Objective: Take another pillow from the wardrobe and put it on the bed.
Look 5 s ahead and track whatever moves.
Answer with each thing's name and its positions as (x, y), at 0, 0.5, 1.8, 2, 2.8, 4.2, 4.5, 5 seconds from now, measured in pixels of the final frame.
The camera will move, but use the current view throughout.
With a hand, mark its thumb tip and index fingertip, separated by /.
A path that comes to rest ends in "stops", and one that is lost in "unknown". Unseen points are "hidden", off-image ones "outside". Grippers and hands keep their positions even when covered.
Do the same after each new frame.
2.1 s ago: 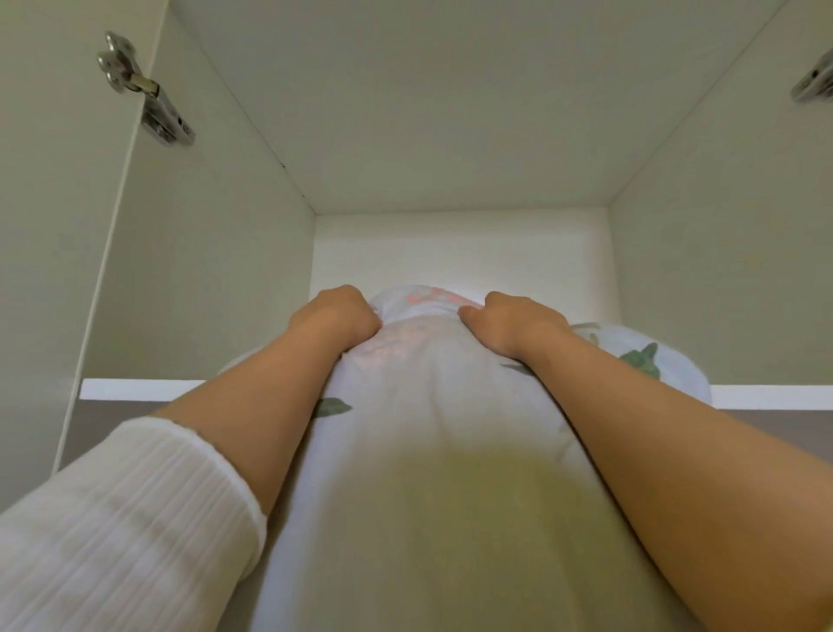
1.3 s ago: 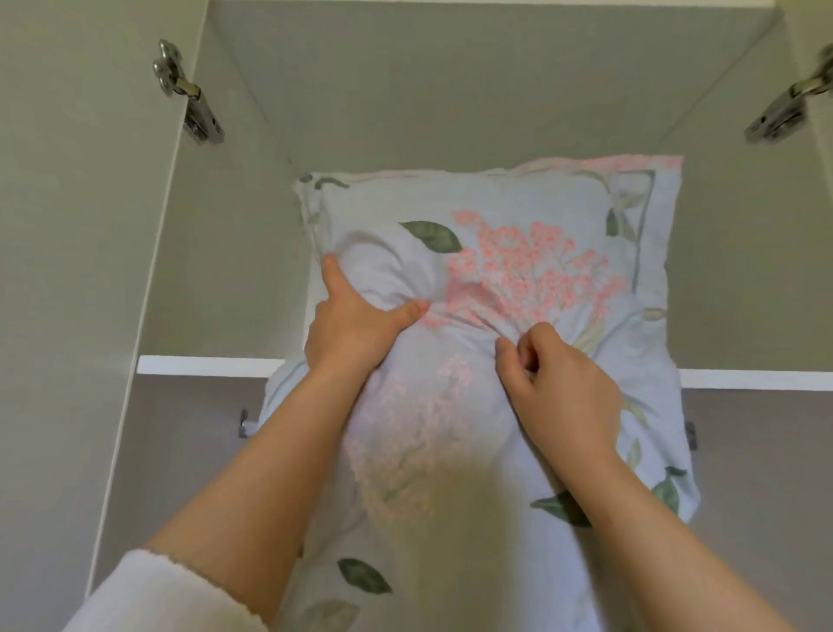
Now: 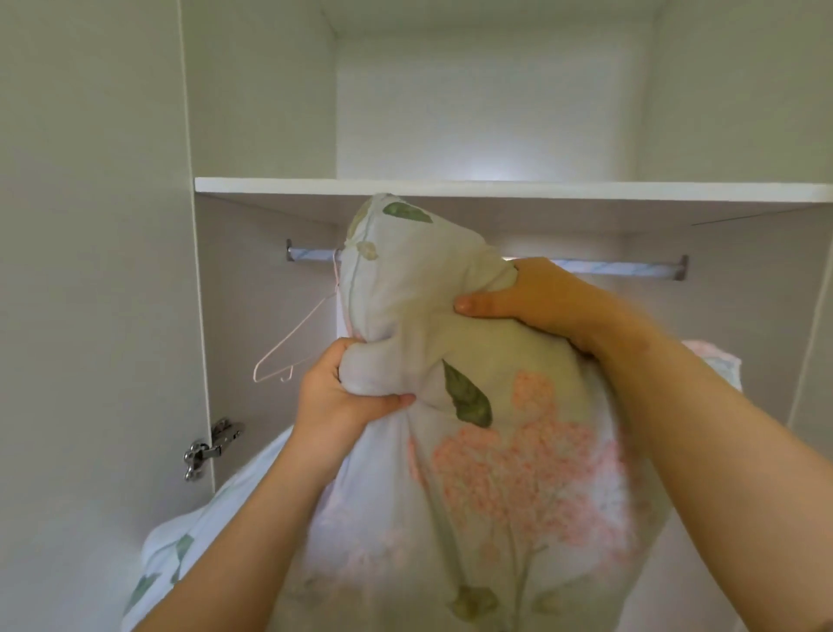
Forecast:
floral pillow: (469, 469) (387, 581) outside outside outside outside outside outside
white wardrobe door: (94, 313) (94, 313) (94, 313) outside outside (338, 466) (341, 462) outside
left hand: (415, 411)/(384, 360) (328, 532)/(290, 462) outside outside outside outside/(428, 609) outside/(451, 631) outside
right hand: (448, 303)/(452, 285) (346, 411)/(364, 373) outside outside outside outside outside outside

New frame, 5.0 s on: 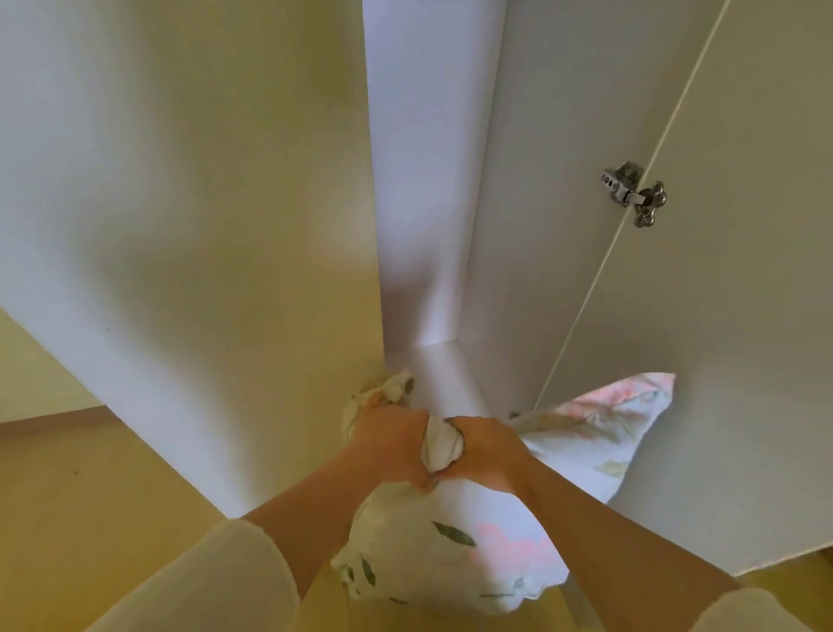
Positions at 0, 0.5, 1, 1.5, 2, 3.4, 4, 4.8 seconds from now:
floral pillow: (475, 515) (490, 606) outside outside outside (356, 453) (353, 442) (334, 511)
white wardrobe door: (729, 300) (729, 300) (729, 300) outside (774, 392) (534, 207) (503, 198) (471, 254)
left hand: (435, 485)/(424, 426) (470, 563)/(486, 541) outside/(612, 613) (626, 607)/(633, 570) (506, 592)/(518, 553) (337, 419)/(332, 393) (335, 412)/(328, 383) (296, 506)/(295, 463)
right hand: (426, 483)/(430, 440) (531, 515)/(531, 519) (789, 573)/(826, 577) outside (639, 498)/(660, 505) (412, 315)/(404, 303) (413, 307)/(393, 291) (334, 476)/(336, 450)

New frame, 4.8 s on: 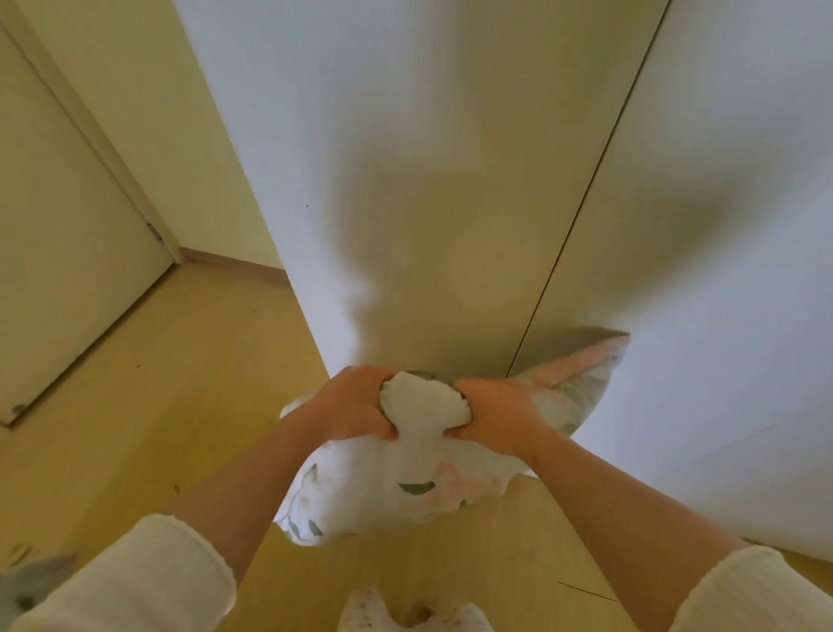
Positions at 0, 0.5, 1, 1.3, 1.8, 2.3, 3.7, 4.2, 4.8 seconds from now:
floral pillow: (429, 456) (414, 509) (245, 506) (51, 499) outside outside hidden hidden hidden
left hand: (400, 436)/(410, 397) (330, 467)/(327, 450) (176, 487)/(156, 478) outside outside outside unknown
right hand: (440, 424)/(449, 400) (361, 469)/(357, 446) (238, 469)/(236, 443) (28, 458)/(33, 451) outside outside unknown

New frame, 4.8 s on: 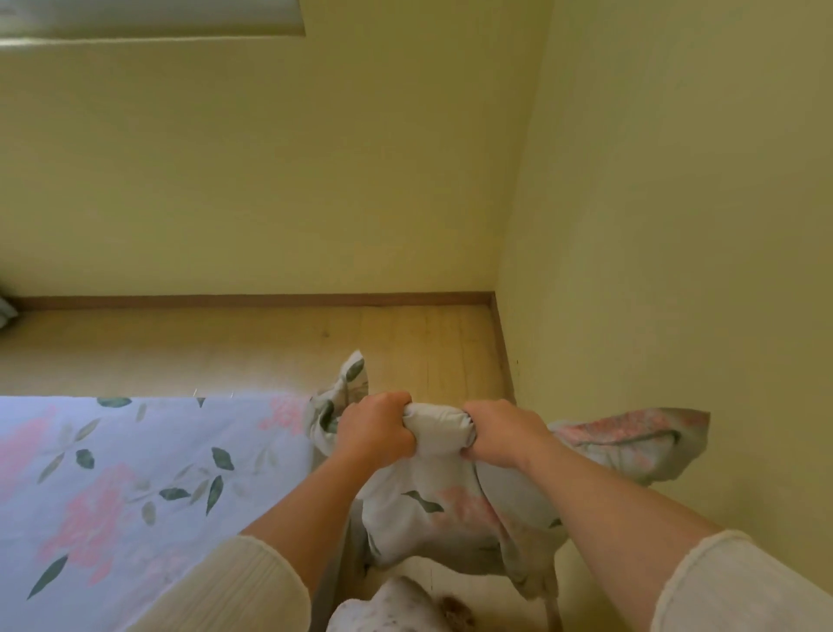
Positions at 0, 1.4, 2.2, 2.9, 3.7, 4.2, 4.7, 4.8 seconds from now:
floral pillow: (462, 495) (285, 226) (105, 213) outside outside outside outside outside
left hand: (407, 437)/(408, 424) (242, 227)/(235, 222) (52, 227)/(37, 217) outside outside outside outside outside
right hand: (462, 436)/(459, 427) (274, 213)/(272, 210) (85, 204)/(81, 209) outside outside outside outside outside

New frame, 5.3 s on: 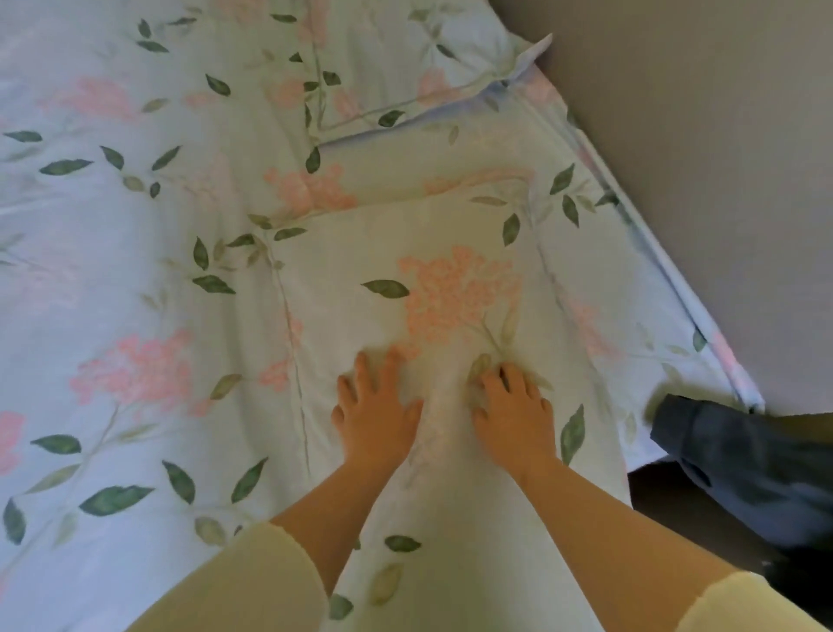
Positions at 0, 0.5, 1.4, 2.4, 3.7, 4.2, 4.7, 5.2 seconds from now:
floral pillow: (442, 410) (443, 388) (477, 351) (522, 260) (541, 267) (536, 270) (530, 275) (549, 305)
left hand: (419, 392)/(387, 343) (417, 394)/(356, 372) (399, 286)/(383, 308) (488, 267)/(446, 246) (466, 279)/(438, 319) (440, 374)/(452, 374) (450, 390)/(436, 394) (464, 456)/(441, 442)
right hand: (476, 399)/(484, 365) (469, 402)/(499, 352) (536, 296)/(552, 297) (568, 251)/(577, 228) (601, 254)/(620, 231) (589, 291)/(603, 269) (569, 359)/(589, 334) (589, 444)/(605, 408)

